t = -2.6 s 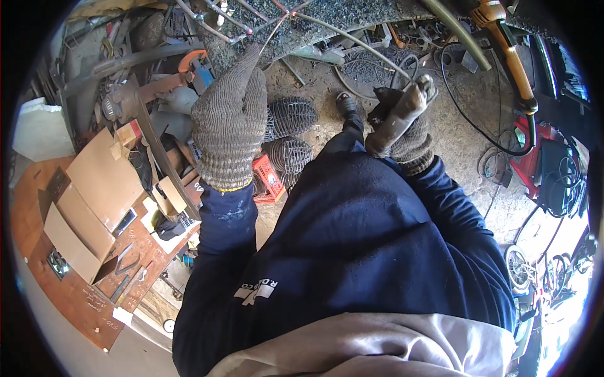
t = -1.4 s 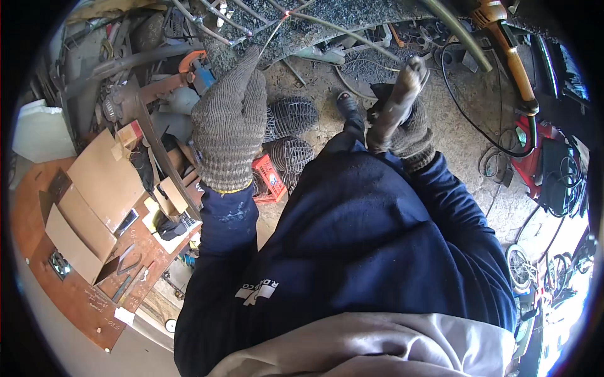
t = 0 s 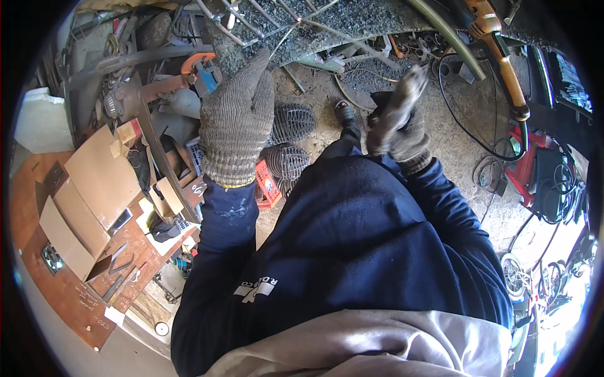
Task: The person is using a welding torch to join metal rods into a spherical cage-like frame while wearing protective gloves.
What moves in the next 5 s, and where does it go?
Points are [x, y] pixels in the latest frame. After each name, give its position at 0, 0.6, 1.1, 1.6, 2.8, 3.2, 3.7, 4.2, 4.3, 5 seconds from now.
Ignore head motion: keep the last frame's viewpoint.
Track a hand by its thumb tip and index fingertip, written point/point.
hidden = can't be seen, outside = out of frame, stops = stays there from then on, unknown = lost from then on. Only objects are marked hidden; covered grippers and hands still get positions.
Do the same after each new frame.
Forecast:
welding electrode holder with electrode: [398, 107] [398, 124] [389, 117] [384, 115] [385, 111] [396, 115] [386, 111] stops
left hand: [268, 79]/[266, 54] [266, 80]/[265, 55] [269, 81]/[266, 58] [267, 80]/[266, 57] [254, 87]/[247, 73] [267, 76]/[265, 54] [267, 78]/[264, 57] [260, 83]/[256, 70] [262, 83]/[256, 66] [267, 79]/[264, 56]
right hand: [371, 123]/[376, 95] [381, 109]/[388, 97] [370, 128]/[373, 99] [366, 122]/[370, 93] [372, 117]/[366, 93] [382, 104]/[383, 91] [367, 121]/[375, 89] [364, 120]/[367, 93] [368, 114]/[375, 88] [366, 121]/[375, 93]

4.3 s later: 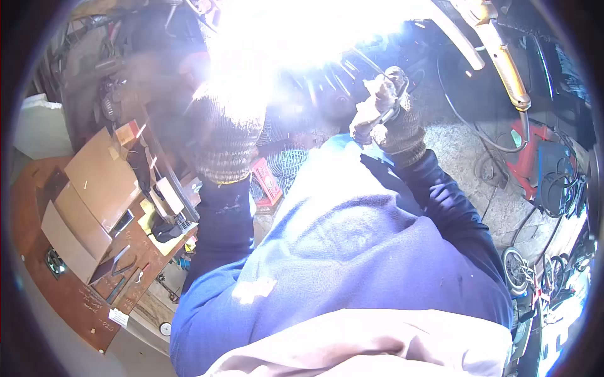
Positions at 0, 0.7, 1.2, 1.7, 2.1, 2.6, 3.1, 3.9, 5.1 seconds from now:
welding electrode holder with electrode: [380, 101] [380, 104] [376, 102] [400, 105] [376, 103] [371, 101] [411, 105] [420, 125] [398, 125]
thin metal filler rod: [268, 37] [269, 36] [269, 38] [269, 40] [267, 43] hidden hidden outside outside
left hand: [254, 78]/[248, 61] [259, 73]/[255, 51] [251, 86]/[243, 75] [262, 73]/[258, 54] [260, 70]/[254, 52] [261, 78]/[254, 64] [275, 96]/[270, 75] [214, 33]/[205, 24] [219, 34]/[206, 21]
right hand: [365, 107]/[371, 81] [363, 114]/[372, 85] [359, 112]/[353, 81] [395, 97]/[385, 84] [360, 118]/[370, 88] [354, 113]/[362, 84] [391, 118]/[400, 87] [412, 146]/[427, 125] [389, 147]/[402, 137]

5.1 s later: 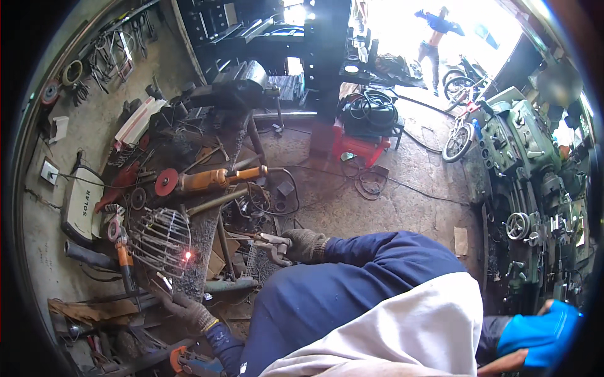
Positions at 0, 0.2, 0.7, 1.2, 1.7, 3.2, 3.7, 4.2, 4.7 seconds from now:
welding electrode holder with electrode: [272, 245] [265, 228] [264, 214] [274, 206] [264, 213] [266, 218] stops
thin metal filler rod: [145, 278] [154, 290] [155, 293] [157, 296] [197, 271] [195, 264] [193, 255] [195, 246] [146, 248]
left hand: [173, 294]/[161, 292] [171, 299]/[160, 299] [170, 298]/[159, 299] [172, 303]/[164, 305] [206, 285]/[197, 283] [209, 278]/[198, 274] [205, 267]/[194, 261] [206, 261]/[195, 255] [135, 262]/[132, 242]
right hand: [282, 255]/[282, 246] [276, 238]/[273, 227] [274, 223]/[267, 213] [278, 220]/[272, 208] [269, 226]/[262, 215] [271, 232]/[261, 220] [275, 232]/[267, 221] stops

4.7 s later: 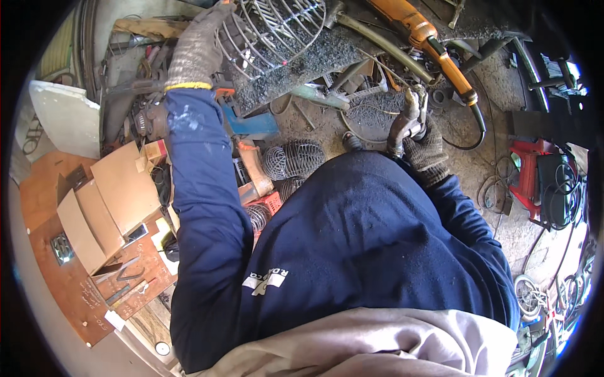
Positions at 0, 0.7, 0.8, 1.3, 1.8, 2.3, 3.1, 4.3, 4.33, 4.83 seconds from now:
welding electrode holder with electrode: [409, 118] [407, 118] [411, 118] [412, 125] [416, 129] [415, 128] [414, 120] stops
thin metal filler rod: [234, 26] outside outside [172, 2] hidden hidden hidden hidden hidden hidden
dome-shaped wire cage frame: [270, 30] [233, 14] [243, 16] [259, 31] [256, 27] [268, 24] [246, 8] [262, 26] [262, 26] [262, 20]
left hand: [214, 30]/[226, 7] [160, 15]/[177, 9] [164, 17]/[181, 9] [175, 19]/[191, 15] [196, 6]/[212, 4] outside outside [225, 7]/[232, 1] [225, 7]/[232, 2] [218, 19]/[223, 0]
right hand: [397, 134]/[407, 114] [398, 131]/[408, 116] [400, 133]/[409, 116] [402, 140]/[413, 122] [406, 143]/[416, 126] [403, 141]/[414, 124] [400, 134]/[412, 116] [406, 133]/[417, 116] stops

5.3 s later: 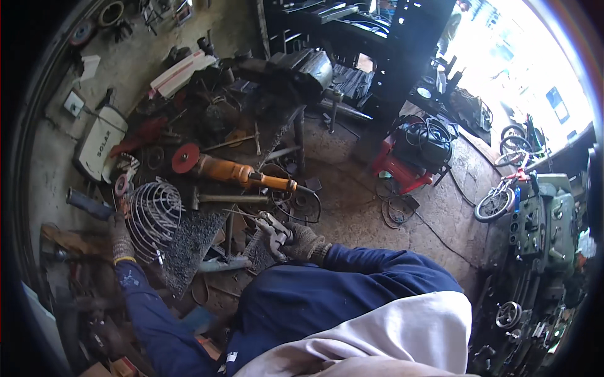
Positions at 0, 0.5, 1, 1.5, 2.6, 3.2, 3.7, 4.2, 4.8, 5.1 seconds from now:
welding electrode holder with electrode: [275, 234] [281, 232] [301, 223] [294, 224] [284, 259] [280, 258] [280, 256] [277, 254] stops
thin metal filler rod: hidden hidden hidden [174, 261] [184, 256] [184, 251] stops
left hand: [118, 213]/[121, 212] [126, 215]/[129, 214] [130, 213]/[128, 215] [178, 275]/[174, 271] [190, 269]/[183, 261] stops
right hand: [279, 247]/[278, 229] [291, 246]/[290, 227] [299, 235]/[298, 223] [294, 239]/[291, 225] [270, 276]/[274, 255] [270, 273]/[269, 257] [272, 268]/[269, 256] [271, 271]/[268, 254] stops

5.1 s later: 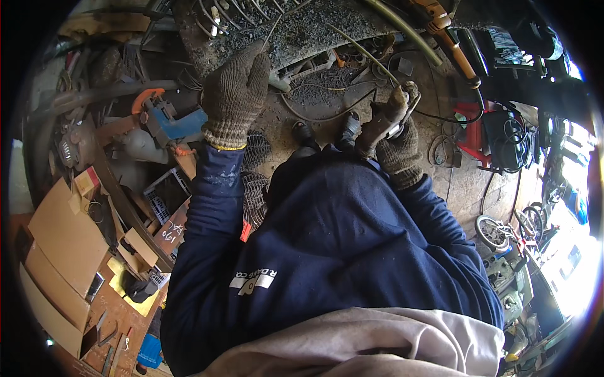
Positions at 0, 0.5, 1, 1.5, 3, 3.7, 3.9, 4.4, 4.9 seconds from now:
welding electrode holder with electrode: [390, 115] [387, 111] [382, 105] [367, 92] [367, 90] [373, 94] [369, 92] [365, 90] [374, 94]
left hand: [266, 59]/[261, 44] [266, 60]/[261, 44] [266, 61]/[260, 45] [264, 61]/[259, 47] [260, 76]/[252, 58] [270, 58]/[266, 43] [269, 60]/[265, 45] [263, 72]/[259, 57] [271, 62]/[264, 48]
right hand: [365, 133]/[377, 106] [364, 127]/[373, 107] [360, 123]/[369, 101] [348, 116]/[355, 88] [354, 109]/[359, 89] [351, 113]/[354, 91] [350, 114]/[357, 89] [348, 112]/[354, 86] [350, 116]/[359, 91]

